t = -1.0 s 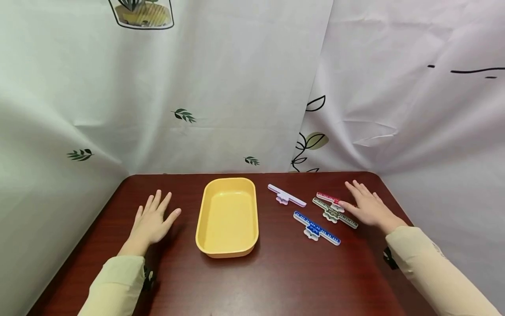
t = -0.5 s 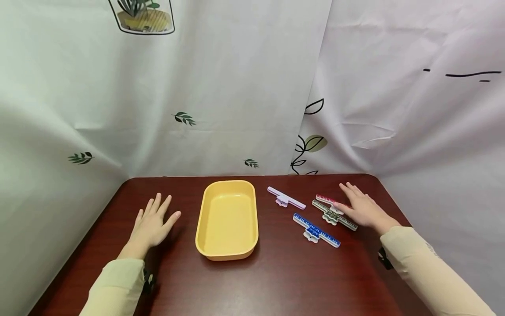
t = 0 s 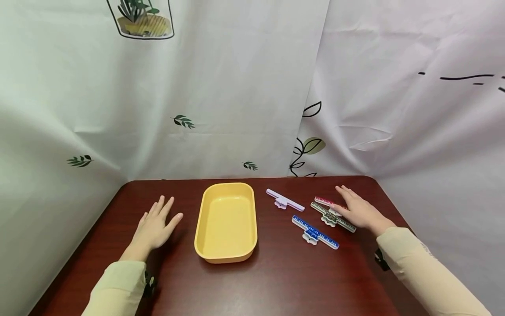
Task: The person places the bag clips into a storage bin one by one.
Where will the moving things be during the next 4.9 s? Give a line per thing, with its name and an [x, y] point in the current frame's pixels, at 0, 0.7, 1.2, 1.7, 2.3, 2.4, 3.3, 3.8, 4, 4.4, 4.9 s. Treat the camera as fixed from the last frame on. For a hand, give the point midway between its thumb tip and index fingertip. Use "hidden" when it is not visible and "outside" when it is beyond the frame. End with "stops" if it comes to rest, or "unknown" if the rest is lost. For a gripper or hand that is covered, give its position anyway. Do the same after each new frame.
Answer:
left hand: [171, 207] [172, 206] [176, 207] [179, 207] [185, 207] [186, 207] [196, 214] stops
right hand: [333, 198] [329, 199] [326, 200] [324, 202] [320, 204] [320, 204] [308, 208] [302, 211] [298, 211] [292, 211] [287, 210]

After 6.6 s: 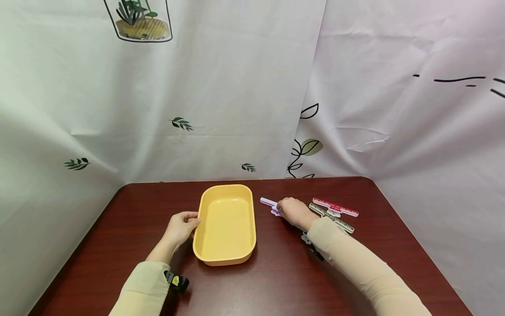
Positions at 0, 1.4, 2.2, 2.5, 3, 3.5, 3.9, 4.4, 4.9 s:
right hand: [276, 214] [274, 220] [278, 220] [279, 220] [280, 222] [279, 213] [276, 210] [278, 205] [277, 202]

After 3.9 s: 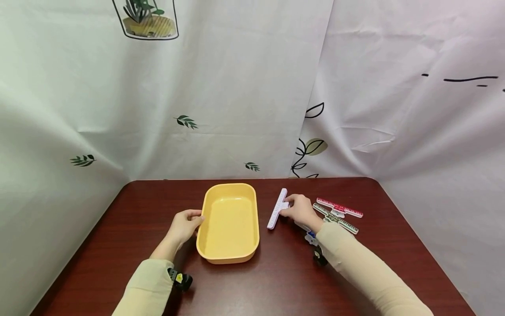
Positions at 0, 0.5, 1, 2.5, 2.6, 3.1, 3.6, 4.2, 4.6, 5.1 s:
lavender bag clip: [279, 208] [279, 206] [277, 205] [271, 199] [270, 199] [266, 200] [262, 201] [258, 203] [256, 204] [251, 206]
right hand: [280, 209] [281, 205] [281, 201] [274, 195] [274, 195] [269, 196] [264, 197] [261, 199] [258, 200] [252, 203]

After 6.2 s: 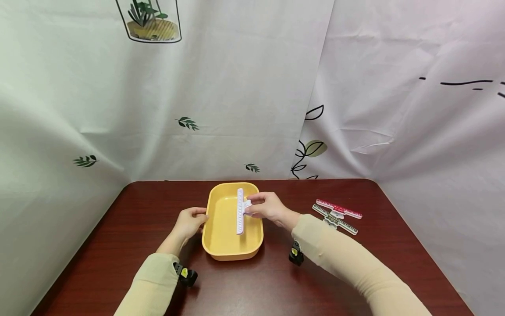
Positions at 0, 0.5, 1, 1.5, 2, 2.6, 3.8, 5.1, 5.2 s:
lavender bag clip: [241, 211] [238, 212] [233, 212] [230, 214] [227, 216] [222, 218] [218, 220] [218, 230] [218, 230]
right hand: [241, 207] [237, 208] [233, 208] [228, 211] [225, 212] [219, 214] [215, 217] [217, 229] [217, 228]

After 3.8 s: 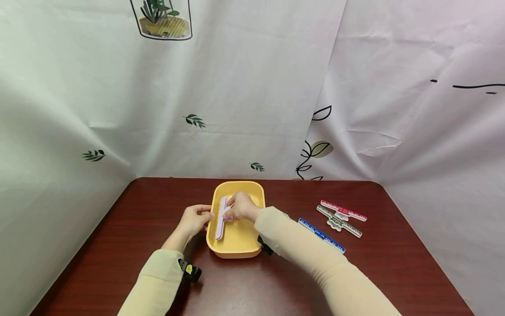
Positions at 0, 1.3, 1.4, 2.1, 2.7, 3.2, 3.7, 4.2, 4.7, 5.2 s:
lavender bag clip: [223, 218] [223, 228] stops
right hand: [220, 215] [222, 227] [222, 226] [219, 220] [216, 222] [219, 218] [223, 216] [226, 215] [230, 214] [234, 213]

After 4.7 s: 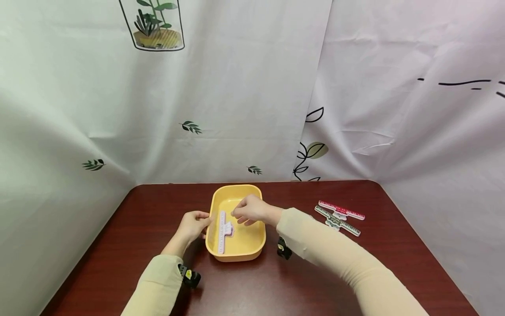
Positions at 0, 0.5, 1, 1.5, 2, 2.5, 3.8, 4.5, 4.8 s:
right hand: [227, 217] [231, 216] [238, 215] [244, 215] [251, 214] [257, 215] [273, 216] [283, 218] [291, 218]

